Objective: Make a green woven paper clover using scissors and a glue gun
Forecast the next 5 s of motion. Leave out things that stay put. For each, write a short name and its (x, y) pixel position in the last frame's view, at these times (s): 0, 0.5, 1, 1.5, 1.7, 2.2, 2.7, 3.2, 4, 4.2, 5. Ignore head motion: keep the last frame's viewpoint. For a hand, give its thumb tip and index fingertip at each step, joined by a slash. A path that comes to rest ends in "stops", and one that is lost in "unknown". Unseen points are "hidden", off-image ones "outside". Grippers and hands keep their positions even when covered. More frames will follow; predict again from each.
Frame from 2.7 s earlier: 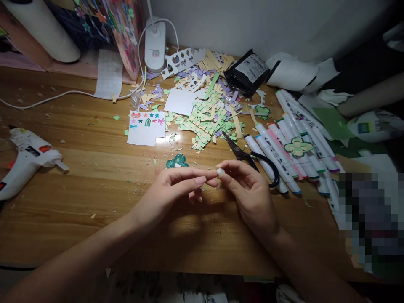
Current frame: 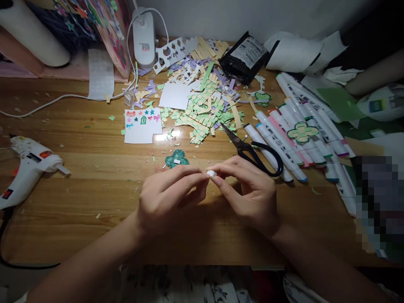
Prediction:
small white round piece: (211, 173) (212, 173) (212, 173) (209, 173) (210, 172) (209, 171) (206, 175) (205, 182) (204, 180) (205, 168) hidden
dark green woven paper clover: (177, 160) (177, 160) (177, 160) (177, 160) (177, 160) (177, 160) (177, 160) (177, 160) (177, 160) (177, 160) (169, 164)
left hand: (201, 182)/(211, 179) (204, 179)/(212, 174) (203, 179)/(211, 174) (202, 182)/(209, 176) (200, 172)/(202, 172) (147, 135)/(150, 132) (201, 187)/(212, 174) (205, 186)/(207, 183) (203, 185)/(205, 182) (187, 179)/(190, 158) (171, 169)/(164, 164)
right hand: (213, 179)/(207, 172) (216, 177)/(208, 170) (216, 178)/(208, 170) (214, 178)/(207, 171) (213, 176)/(208, 170) (209, 176)/(207, 174) (207, 178)/(197, 177) (205, 185)/(200, 181) (202, 183)/(199, 182) (203, 173)/(202, 171) (177, 163)/(179, 163)

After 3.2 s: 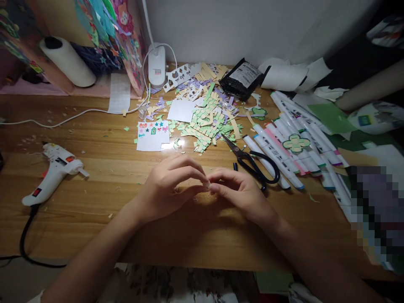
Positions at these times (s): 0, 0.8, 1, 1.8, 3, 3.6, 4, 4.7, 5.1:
small white round piece: (208, 184) (206, 183) (207, 173) hidden hidden hidden hidden hidden hidden
left hand: (207, 188)/(209, 185) (206, 187)/(207, 184) (192, 182)/(195, 164) (177, 173)/(171, 169) (178, 173)/(172, 170) stops
right hand: (207, 187)/(203, 183) (205, 185)/(202, 185) (206, 177)/(205, 176) (182, 168)/(184, 169) (186, 166)/(189, 174) (183, 167)/(188, 171) (182, 173)/(177, 162) (185, 179)/(178, 163) (188, 179)/(176, 166)

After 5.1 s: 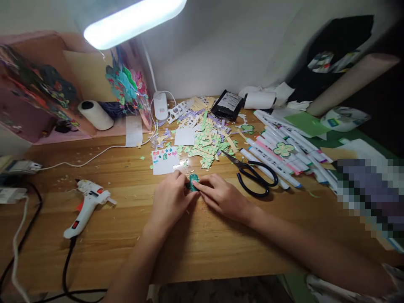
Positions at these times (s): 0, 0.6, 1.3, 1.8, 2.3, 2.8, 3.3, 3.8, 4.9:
small white round piece: hidden (195, 183) (213, 171) (229, 165) (236, 161) (208, 194) stops
dark green woven paper clover: (193, 183) (195, 183) (213, 171) (230, 165) (237, 161) (208, 196) stops
left hand: (195, 189)/(189, 187) (196, 192)/(189, 184) (195, 180)/(192, 185) (219, 178)/(218, 179) (206, 175)/(209, 182) (179, 172)/(178, 170) (102, 211)/(117, 212) (181, 180)/(185, 177) (142, 138)/(138, 136)
right hand: (204, 193)/(191, 183) (206, 187)/(196, 175) (218, 170)/(217, 166) (235, 167)/(231, 164) (241, 164)/(237, 161) (218, 187)/(211, 183) (226, 179)/(220, 178) (243, 160)/(238, 162) (238, 165)/(235, 165)

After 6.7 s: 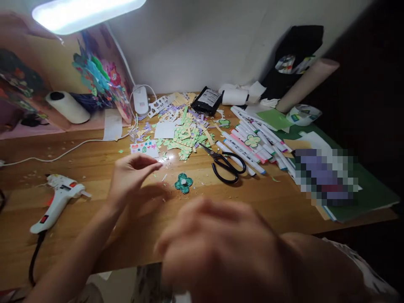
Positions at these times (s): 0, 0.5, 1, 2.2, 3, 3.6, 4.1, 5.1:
left hand: (164, 164)/(157, 162) (179, 182)/(171, 172) (182, 185)/(175, 175) (186, 185)/(184, 182) stops

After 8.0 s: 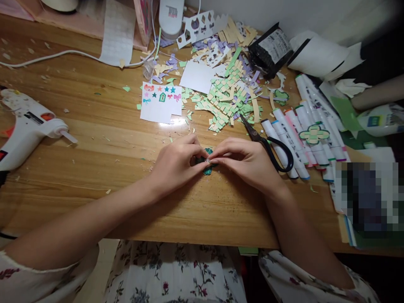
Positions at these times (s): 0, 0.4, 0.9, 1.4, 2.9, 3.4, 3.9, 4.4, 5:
right hand: (212, 160)/(210, 162) (212, 160)/(210, 161) (215, 158)/(211, 162) (215, 158)/(211, 163) (216, 159)/(210, 162) (216, 157)/(211, 162) (221, 155)/(216, 159) (217, 158)/(212, 161) (215, 159)/(208, 161)

